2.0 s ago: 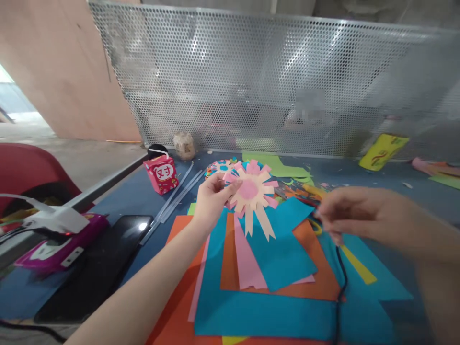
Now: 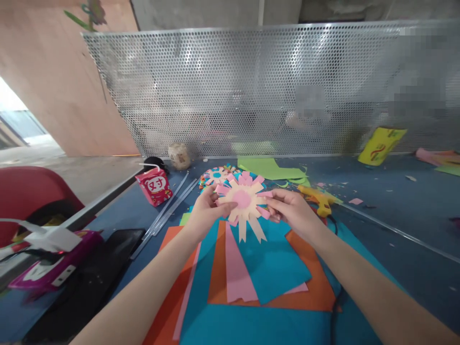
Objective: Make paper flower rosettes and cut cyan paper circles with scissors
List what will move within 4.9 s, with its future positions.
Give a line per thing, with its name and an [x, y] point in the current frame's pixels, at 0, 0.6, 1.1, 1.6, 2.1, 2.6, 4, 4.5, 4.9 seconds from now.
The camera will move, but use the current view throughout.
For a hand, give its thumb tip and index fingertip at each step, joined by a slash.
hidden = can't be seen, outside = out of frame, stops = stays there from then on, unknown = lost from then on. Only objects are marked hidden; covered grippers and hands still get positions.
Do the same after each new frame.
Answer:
pink and cream paper rosette: [243, 199] [245, 198] [213, 176] [229, 172] stops
large cut cyan paper sheet: [272, 263] [272, 263] [272, 263] [272, 263] [272, 263] [272, 263] [272, 263] [272, 263] [266, 252]
left hand: [240, 205]/[228, 189] [236, 200]/[229, 188] [204, 177]/[206, 176] [223, 148]/[223, 145] [277, 205]/[280, 204] [266, 209]/[270, 213] [254, 192]/[251, 196] [264, 203]/[262, 209] unknown

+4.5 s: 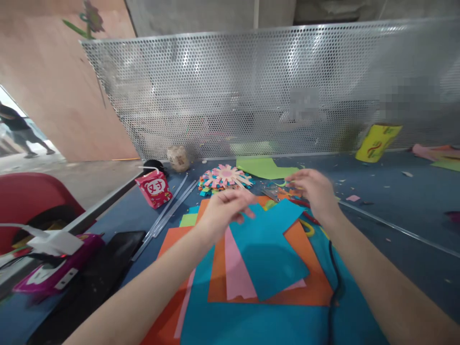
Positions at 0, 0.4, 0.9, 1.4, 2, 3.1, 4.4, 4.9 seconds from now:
small cyan paper piece: [289, 215] hidden hidden hidden hidden [273, 232] [254, 239] [255, 242]
large cut cyan paper sheet: [267, 252] [265, 251] [263, 250] [256, 240] [250, 239] [222, 265] [218, 269] [218, 269]
pink paper sheet: [238, 271] [238, 271] [238, 271] [238, 271] [291, 261] [274, 273] stops
right hand: [290, 172]/[288, 172] [259, 226]/[248, 217] [258, 232]/[246, 220] [258, 230]/[247, 221] [261, 223]/[249, 215] [294, 206]/[296, 200] [301, 196]/[307, 192] [286, 213]/[289, 205]

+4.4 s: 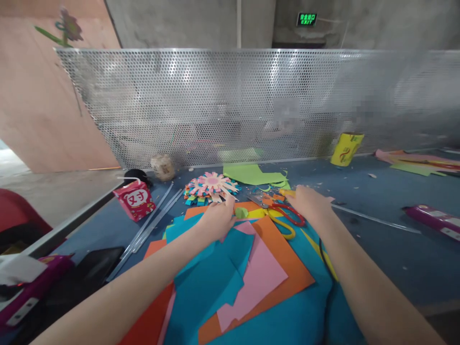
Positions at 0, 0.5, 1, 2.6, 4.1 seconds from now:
small cyan paper piece: [241, 246] [242, 249] [240, 236] [252, 223] [253, 218]
left hand: [239, 217]/[236, 208] [241, 235]/[235, 215] [237, 214]/[234, 212] [244, 209]/[243, 205] [241, 209]/[244, 206]
right hand: [284, 201]/[289, 196] [271, 217]/[274, 210] [272, 215]/[274, 207] [308, 244]/[309, 251] unknown

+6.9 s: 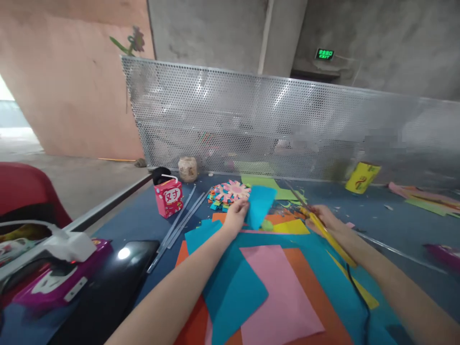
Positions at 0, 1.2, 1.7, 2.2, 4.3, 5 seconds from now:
small cyan paper piece: [259, 205] [263, 199] [264, 201] [264, 200] [272, 208] [270, 221]
left hand: [251, 202]/[250, 199] [249, 199]/[248, 201] [251, 200]/[250, 201] [251, 199]/[250, 201] [261, 204]/[259, 208] [267, 206]/[260, 213]

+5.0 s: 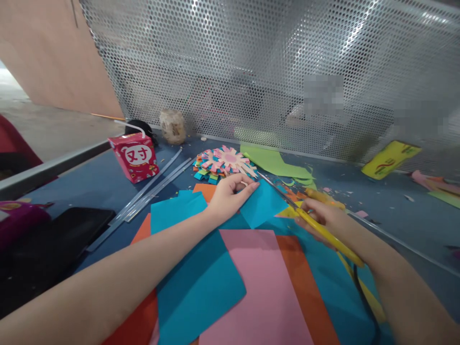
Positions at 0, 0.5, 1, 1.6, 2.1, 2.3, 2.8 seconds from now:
yellow-handled scissors: [302, 212] [301, 211] [297, 203] [287, 199] [288, 199] [288, 198] [299, 202]
small cyan paper piece: [262, 203] [261, 189] [260, 195] [261, 192] [260, 192] [260, 191] [255, 177]
left hand: [262, 183]/[252, 190] [267, 213]/[254, 219] [261, 207]/[255, 187] [251, 188]/[247, 184] [248, 183]/[243, 180] [251, 179]/[246, 177] [257, 181]/[243, 193]
right hand: [289, 216]/[305, 221] [288, 216]/[306, 216] [286, 201]/[293, 207] [279, 201]/[281, 204] [280, 199]/[283, 203] [281, 199]/[282, 201] [281, 199]/[281, 198]

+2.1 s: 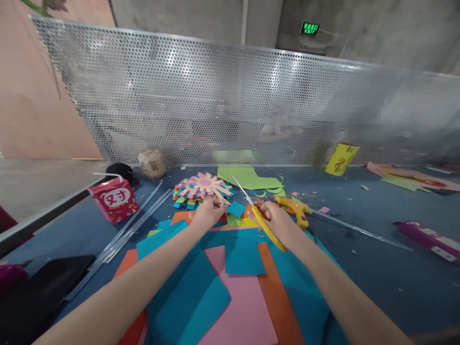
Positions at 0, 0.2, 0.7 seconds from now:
small cyan paper piece: [236, 209] [236, 208] [215, 200]
left hand: [224, 203]/[220, 201] [226, 200]/[223, 198] [215, 204]/[209, 215]

